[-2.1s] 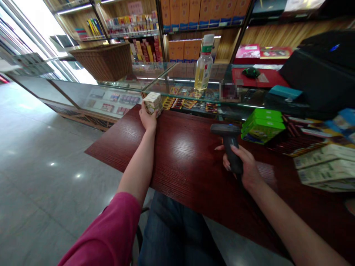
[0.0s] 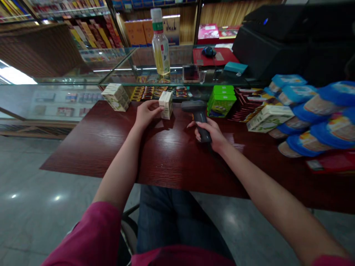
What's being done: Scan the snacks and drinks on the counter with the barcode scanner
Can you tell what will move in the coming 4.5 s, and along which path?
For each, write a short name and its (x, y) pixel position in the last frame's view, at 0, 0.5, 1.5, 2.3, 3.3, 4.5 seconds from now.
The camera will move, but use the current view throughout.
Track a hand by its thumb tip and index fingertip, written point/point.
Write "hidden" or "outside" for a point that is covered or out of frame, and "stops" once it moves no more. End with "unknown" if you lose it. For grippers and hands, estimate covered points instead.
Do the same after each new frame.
black handheld barcode scanner: (199, 117) (191, 125) (196, 121) (194, 121) (196, 121) (299, 145)
cream drink carton: (166, 105) (165, 102) (165, 105) (163, 101) (110, 105) (109, 105)
cream drink carton: (270, 119) (270, 119) (270, 119) (270, 119) (270, 119) (240, 123)
left hand: (163, 108)/(160, 103) (167, 102)/(162, 104) (153, 101)/(154, 102) (170, 108)/(157, 98) (120, 111)/(97, 102) (228, 130)/(226, 120)
right hand: (195, 122)/(196, 122) (186, 134)/(188, 130) (191, 128)/(194, 127) (190, 128)/(193, 127) (191, 127)/(193, 125) (273, 160)/(276, 147)

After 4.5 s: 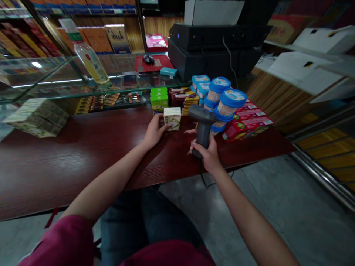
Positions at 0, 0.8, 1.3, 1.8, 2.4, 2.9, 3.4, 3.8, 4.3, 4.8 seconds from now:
black handheld barcode scanner: (202, 126) (135, 117) (135, 116) (127, 125) (131, 122) (131, 122) (131, 123) (132, 123) (131, 123) (132, 120)
cream drink carton: (172, 118) (103, 113) (109, 118) (100, 114) (99, 118) (99, 117) (97, 117) (78, 116) (64, 110) (59, 109)
left hand: (169, 126)/(166, 118) (112, 120)/(106, 113) (119, 124)/(113, 111) (104, 112)/(106, 113) (103, 120)/(107, 113) (95, 112)/(92, 107) (109, 119)/(90, 108) (91, 120)/(69, 114) (77, 112)/(60, 113) (77, 112)/(51, 116)
right hand: (190, 142)/(194, 132) (131, 128)/(135, 124) (132, 128)/(136, 124) (124, 136)/(132, 133) (127, 133)/(134, 131) (128, 132)/(134, 131) (127, 132)/(134, 131) (127, 132)/(134, 131) (126, 132)/(133, 132) (128, 129)/(135, 129)

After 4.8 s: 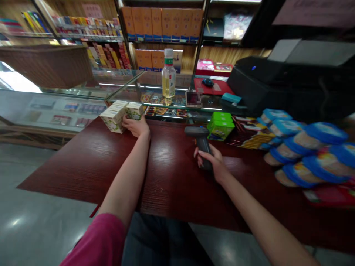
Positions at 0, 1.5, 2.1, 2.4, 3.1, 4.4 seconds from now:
black handheld barcode scanner: (201, 141) (239, 158) (241, 157) (241, 154) (203, 135) (240, 141)
green drink carton: (222, 129) (199, 130) (195, 134) (191, 134) (139, 125) (135, 118)
left hand: (143, 116)/(126, 115) (194, 130)/(193, 130) (189, 137)/(188, 130) (194, 139)/(181, 118) (148, 129)/(130, 119) (217, 133)/(208, 119)
right hand: (198, 150)/(199, 150) (242, 167)/(235, 168) (243, 166)/(236, 165) (237, 163)/(236, 160) (204, 139)/(200, 139) (236, 153)/(241, 141)

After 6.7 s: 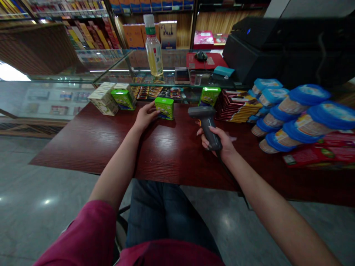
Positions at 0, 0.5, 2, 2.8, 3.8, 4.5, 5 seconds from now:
black handheld barcode scanner: (206, 122) (206, 119) (211, 113) (228, 108) (193, 122) (184, 108) (190, 106)
green drink carton: (165, 109) (157, 107) (117, 99) stops
green drink carton: (210, 96) (210, 96) (210, 96) (209, 97) (165, 105) (158, 110) (159, 107)
left hand: (162, 112)/(160, 103) (167, 113)/(150, 101) (139, 110)/(123, 101) (203, 104)/(199, 101) (161, 104)/(165, 109) (156, 110)/(153, 101) (167, 113)/(149, 99)
right hand: (208, 127)/(202, 128) (202, 125)/(204, 125) (208, 117)/(208, 118) (222, 112)/(221, 114) (196, 124)/(187, 125) (177, 112)/(184, 111) (182, 112)/(183, 109)

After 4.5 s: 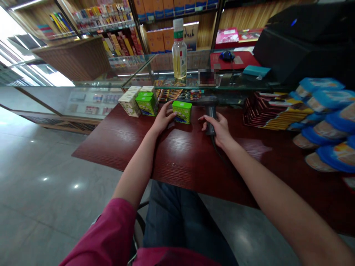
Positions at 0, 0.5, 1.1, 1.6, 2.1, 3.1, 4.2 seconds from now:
black handheld barcode scanner: (211, 112) (217, 110) (219, 115) (218, 115) (217, 115) (286, 130) (219, 121)
green drink carton: (182, 112) (182, 109) (141, 112) (140, 108) stops
left hand: (178, 112)/(176, 103) (189, 116)/(172, 101) (149, 117)/(135, 110) (149, 113)/(130, 105) (160, 115)/(158, 105) (243, 118)/(262, 102) (189, 114)/(191, 113)
right hand: (203, 115)/(209, 115) (209, 115)/(209, 112) (212, 119)/(213, 116) (210, 120)/(213, 117) (211, 119)/(211, 116) (265, 143)/(271, 134) (214, 129)/(210, 126)

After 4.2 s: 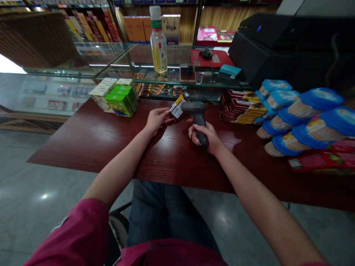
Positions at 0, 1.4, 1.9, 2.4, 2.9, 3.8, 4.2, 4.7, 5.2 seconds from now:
black handheld barcode scanner: (197, 117) (201, 122) (201, 121) (254, 122) (240, 127) (216, 136) (219, 138) (220, 139) (189, 116)
red and yellow snack packet: (177, 108) (128, 133) (114, 121) (110, 123) stops
red and yellow snack packet: hidden hidden hidden hidden (240, 108) (187, 116) (140, 112) (112, 119) (114, 120)
left hand: (170, 111)/(172, 109) (131, 149)/(134, 134) (117, 133)/(117, 121) (195, 131)/(205, 114) (226, 111)/(236, 105) (182, 117)/(182, 115) (130, 121)/(134, 115) (98, 127)/(106, 120) (105, 133)/(116, 120)
right hand: (193, 125)/(189, 122) (195, 126)/(191, 124) (195, 126)/(191, 123) (234, 132)/(241, 128) unknown

